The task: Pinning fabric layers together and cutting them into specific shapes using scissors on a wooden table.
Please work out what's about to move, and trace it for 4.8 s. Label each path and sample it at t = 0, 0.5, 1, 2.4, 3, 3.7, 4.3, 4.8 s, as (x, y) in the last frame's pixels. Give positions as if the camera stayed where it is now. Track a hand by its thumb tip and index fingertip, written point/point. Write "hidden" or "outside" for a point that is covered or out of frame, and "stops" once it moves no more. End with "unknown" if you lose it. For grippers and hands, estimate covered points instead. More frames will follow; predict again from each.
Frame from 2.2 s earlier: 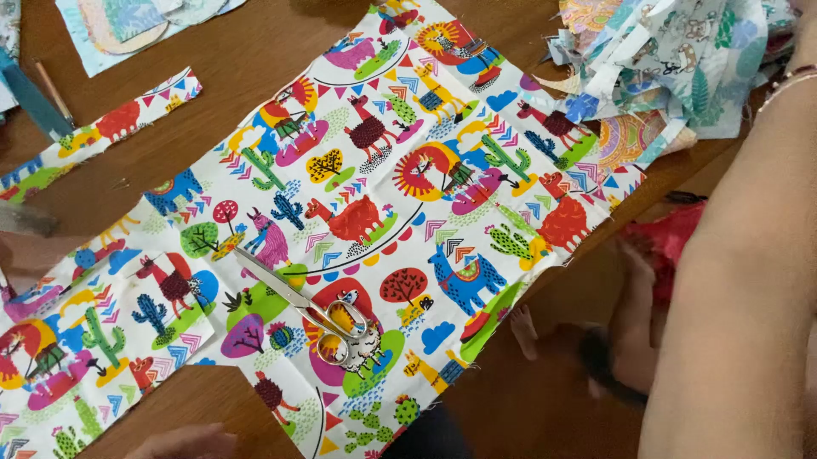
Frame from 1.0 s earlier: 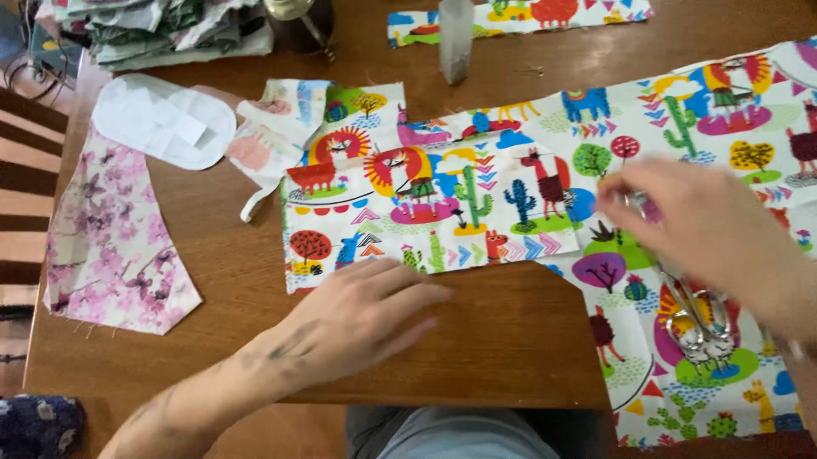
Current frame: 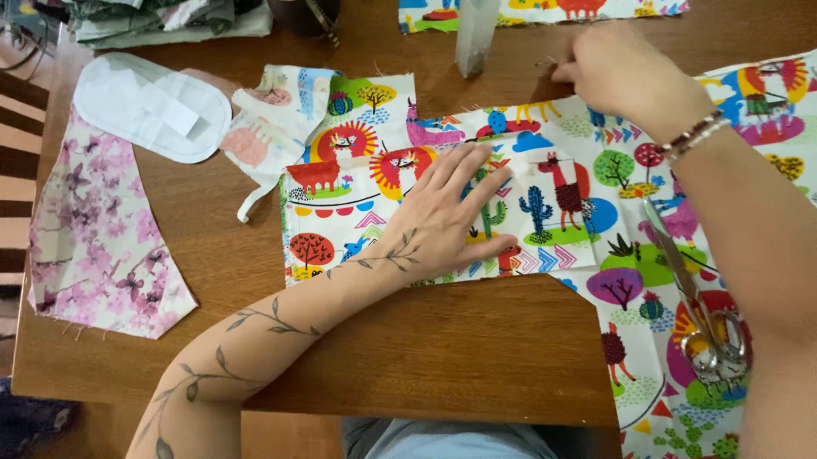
sewing pin: (557, 66) (507, 135) (512, 145) (545, 162) stops
sewing pin: hidden hidden hidden hidden (566, 63) (423, 151) (415, 150) (415, 152)
left hand: (517, 239)/(507, 172) (517, 236)/(507, 161) (517, 234)/(499, 158) (511, 227)/(497, 159) (443, 244)/(422, 157) (432, 241)/(401, 165) (445, 243)/(411, 175) (440, 241)/(401, 177)
right hand: (557, 70)/(571, 80) (516, 138)/(516, 144) (524, 144)/(520, 142) (572, 66)/(574, 44) (578, 53)/(579, 50) (430, 153)/(431, 153) (423, 148)/(423, 151) (425, 143)/(424, 146)

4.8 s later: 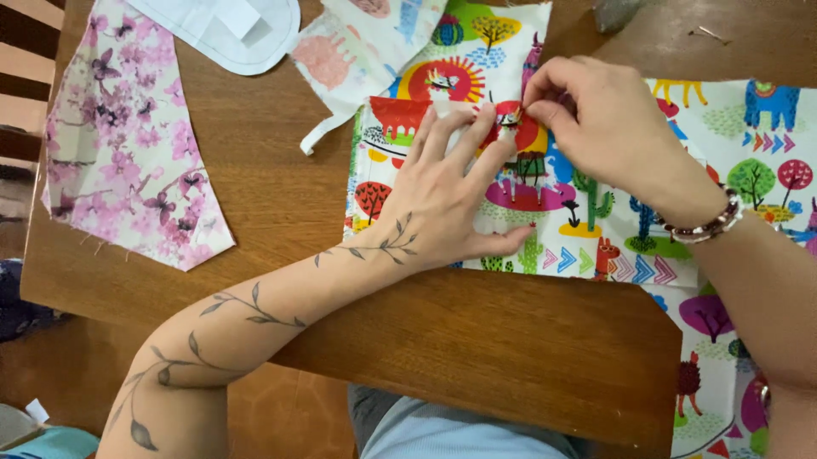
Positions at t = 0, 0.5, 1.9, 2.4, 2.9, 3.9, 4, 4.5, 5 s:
sewing pin: hidden hidden hidden hidden (571, 85) (429, 96) (430, 87) (422, 87) (423, 86)
left hand: (536, 229)/(509, 142) (526, 237)/(509, 148) (435, 237)/(418, 119) (446, 221)/(416, 112) (442, 216)/(411, 110) (410, 130)/(401, 113) (412, 128)/(405, 120) (410, 139)/(409, 103) (417, 142)/(411, 110)

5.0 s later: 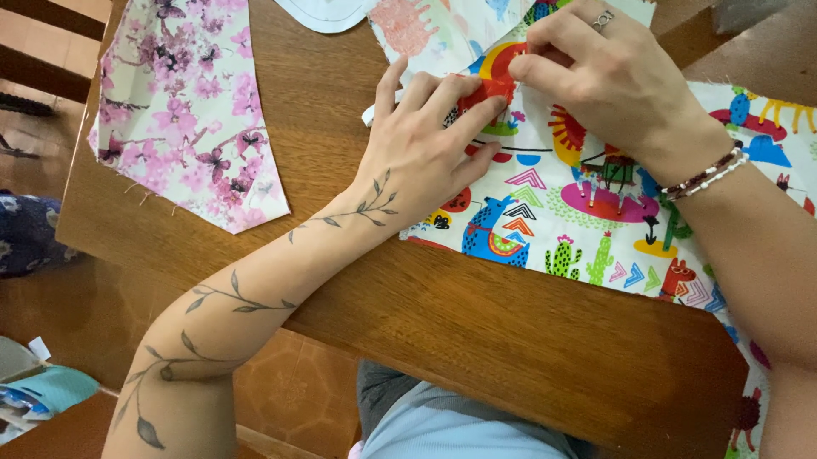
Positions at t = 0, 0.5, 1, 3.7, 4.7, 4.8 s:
sewing pin: hidden hidden hidden hidden (502, 146) (461, 135)
left hand: (496, 136)/(499, 100) (495, 150)/(495, 131) (497, 143)/(501, 129) (504, 168)/(512, 140) (430, 198)/(423, 193) (431, 202)/(423, 198)
right hand: (531, 48)/(524, 62) (532, 60)/(523, 64) (528, 68)/(520, 79) unknown

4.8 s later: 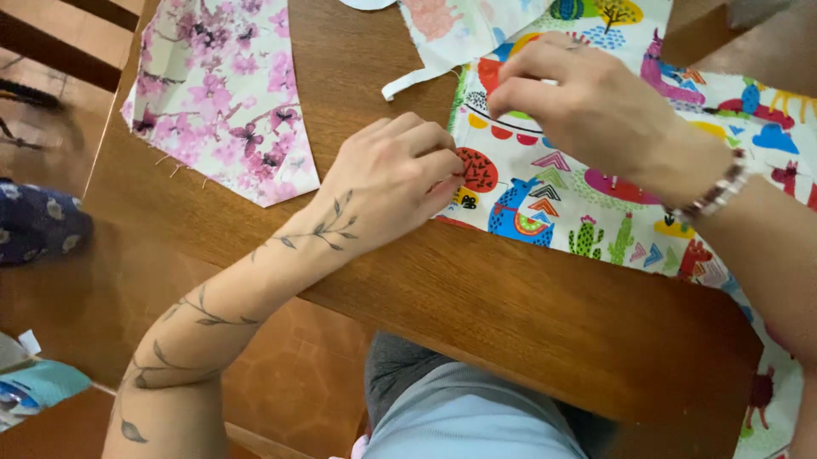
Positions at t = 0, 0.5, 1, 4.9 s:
large llama-print fabric: (689, 236) (689, 236) (754, 143) (763, 222)
small llama-print fabric rectangle: (606, 179) (606, 179) (595, 184) (652, 196)
left hand: (462, 173)/(453, 170) (438, 131)/(441, 103) (486, 134)/(450, 140) (598, 136)/(624, 145)
right hand: (530, 87)/(500, 105) (493, 95)/(489, 96) (497, 91)/(492, 100) (777, 221)/(764, 202)

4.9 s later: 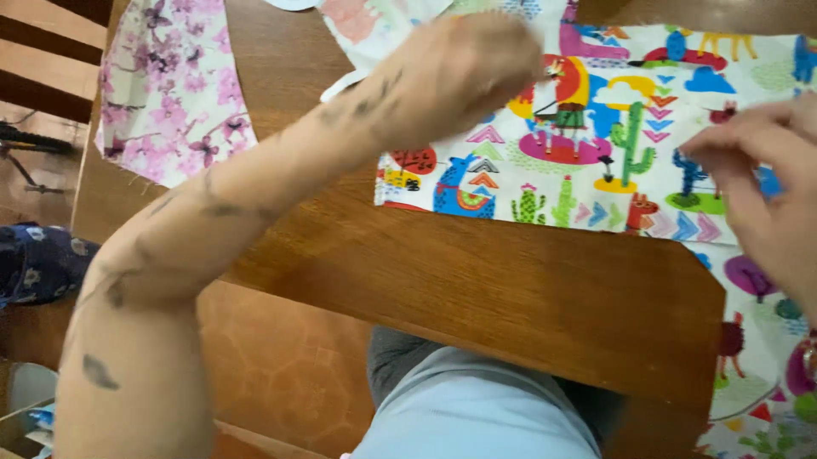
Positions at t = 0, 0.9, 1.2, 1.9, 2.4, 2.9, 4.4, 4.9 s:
silver metal scissors: hidden hidden hidden hidden hidden outside (633, 302) (704, 349)
large llama-print fabric: (689, 159) (619, 139) (616, 141) (636, 153) (686, 177) (686, 177) (592, 138) (602, 127)
small llama-print fabric rectangle: (562, 147) (540, 126) (541, 121) (555, 136) (569, 146) (569, 146) (551, 152) (555, 155)
sewing pin: (679, 152) (458, 191) (458, 185) (447, 189) hidden hidden hidden hidden
left hand: (501, 96)/(527, 101) (429, 186)/(438, 141) (434, 192)/(442, 148) (439, 221)/(443, 165) (442, 219)/(441, 151) (477, 175)/(454, 152) (419, 170)/(432, 147) outside
right hand: (702, 157)/(688, 140) (459, 200)/(463, 203) (458, 195)/(463, 192) (457, 186)/(481, 188) (510, 222)/(521, 228) outside (571, 319)/(581, 325) (707, 315)/(700, 306)

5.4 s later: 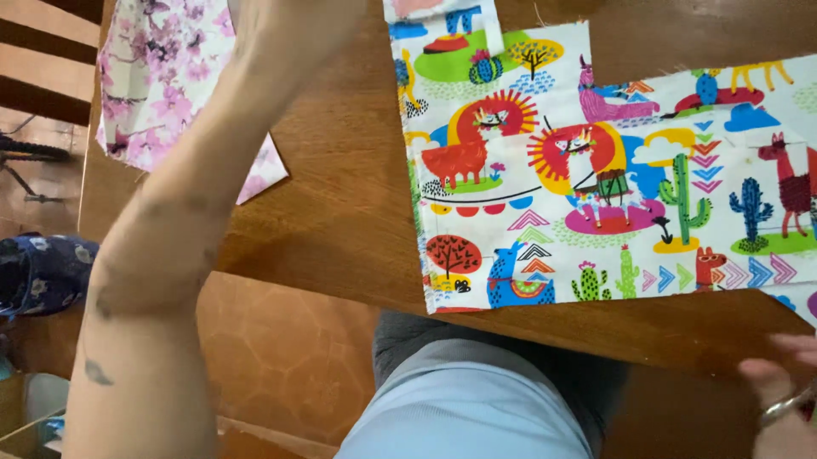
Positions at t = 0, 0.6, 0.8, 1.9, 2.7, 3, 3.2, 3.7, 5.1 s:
silver metal scissors: (789, 405) (583, 392) (555, 406) (524, 352) (520, 346) (524, 348) (527, 348) (524, 340) (530, 331)
large llama-print fabric: (615, 176) (571, 191) (571, 191) (543, 190) (526, 192) (528, 194) (531, 195) (528, 190) (520, 191)
small llama-print fabric rectangle: (619, 214) (619, 214) (619, 214) (557, 198) (545, 199) stops
right hand: (744, 349)/(782, 338) (557, 440)/(577, 414) (551, 458)/(569, 437) (507, 406)/(510, 396) (498, 400)/(508, 391) (495, 403)/(512, 401) (487, 409)/(513, 403) (488, 401)/(517, 396) (535, 379)/(525, 384)

